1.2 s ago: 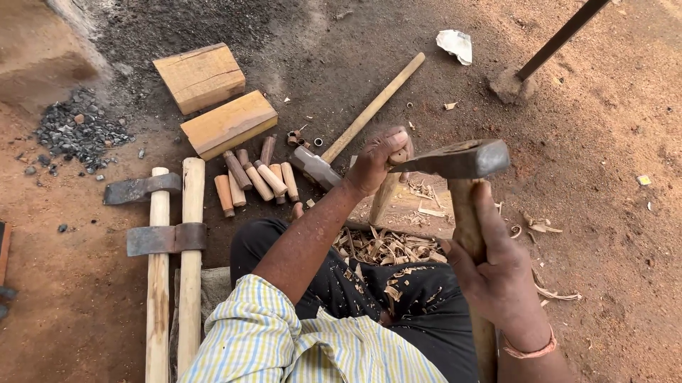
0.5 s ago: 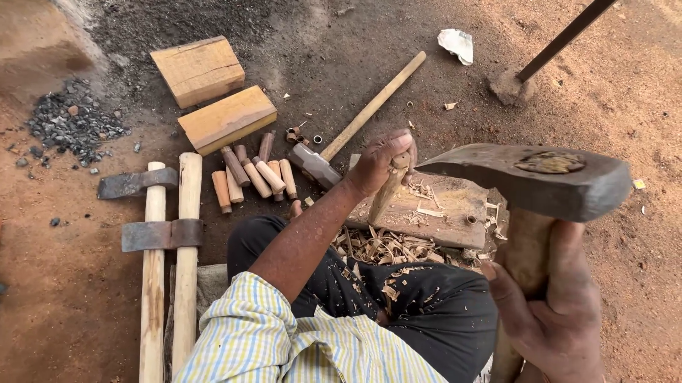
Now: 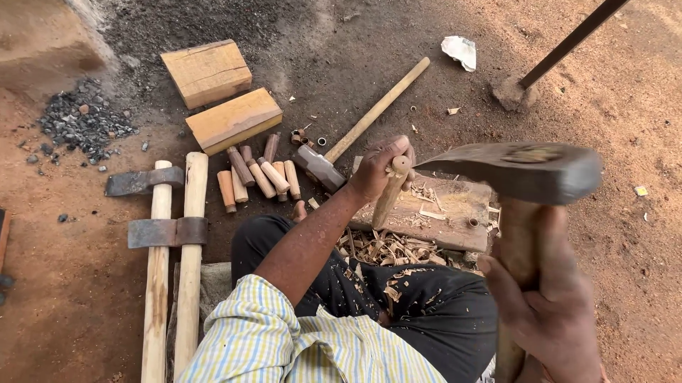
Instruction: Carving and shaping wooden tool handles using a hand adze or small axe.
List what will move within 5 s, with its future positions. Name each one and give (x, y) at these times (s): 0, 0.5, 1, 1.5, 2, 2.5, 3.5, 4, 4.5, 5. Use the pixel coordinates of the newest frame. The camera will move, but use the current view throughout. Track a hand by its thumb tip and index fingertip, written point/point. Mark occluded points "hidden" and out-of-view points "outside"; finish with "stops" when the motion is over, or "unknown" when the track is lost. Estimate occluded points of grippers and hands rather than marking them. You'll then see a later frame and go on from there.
hand adze with wooden handle: (521, 229) (545, 238) (506, 222) (538, 240) (512, 231) (469, 208) (483, 219) (536, 240) (489, 221) (518, 238)
left hand: (400, 140)/(409, 161) (403, 143)/(412, 162) (401, 140)/(410, 155) (402, 139)/(414, 164) (401, 139)/(412, 160) (412, 161)/(413, 151) (406, 168)/(410, 154) (393, 141)/(409, 162) stops
right hand: (490, 261)/(552, 196) (504, 274)/(591, 213) (478, 256)/(534, 198) (496, 268)/(573, 201) (484, 266)/(547, 203) (456, 254)/(487, 196) (464, 256)/(503, 201) (493, 268)/(574, 200) (465, 258)/(510, 200) (486, 266)/(542, 204)

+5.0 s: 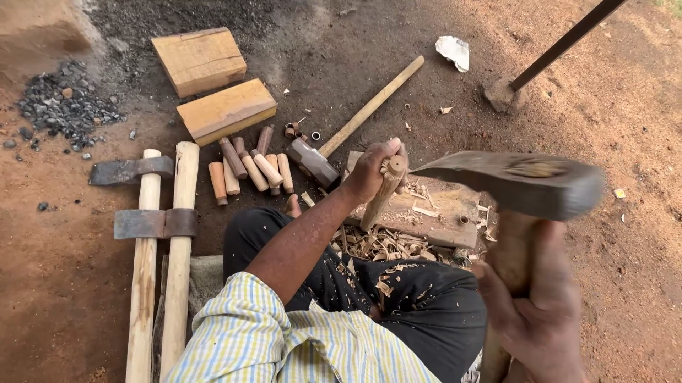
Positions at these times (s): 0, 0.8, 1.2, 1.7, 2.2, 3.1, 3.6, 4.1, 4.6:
hand adze with wooden handle: (516, 236) (550, 244) (499, 213) (538, 238) (497, 220) (526, 244) (506, 241) (472, 205) (413, 233)
partly carved wooden handle: (382, 196) (384, 193) (384, 190) (384, 193) (382, 193) (382, 195) (382, 196) (381, 195) (338, 180)
left hand: (392, 140)/(405, 165) (400, 145)/(409, 166) (401, 136)/(410, 161) (401, 138)/(410, 164) (393, 138)/(404, 160) (401, 142)/(405, 170) (404, 142)/(406, 171) (400, 141)/(408, 166) (337, 145)/(332, 146)
right hand: (483, 263)/(540, 203) (503, 278)/(594, 216) (473, 250)/(531, 187) (488, 269)/(565, 212) (472, 261)/(523, 193) (484, 271)/(553, 214) (472, 263)/(533, 207) (454, 252)/(494, 190) (403, 243)/(418, 209)

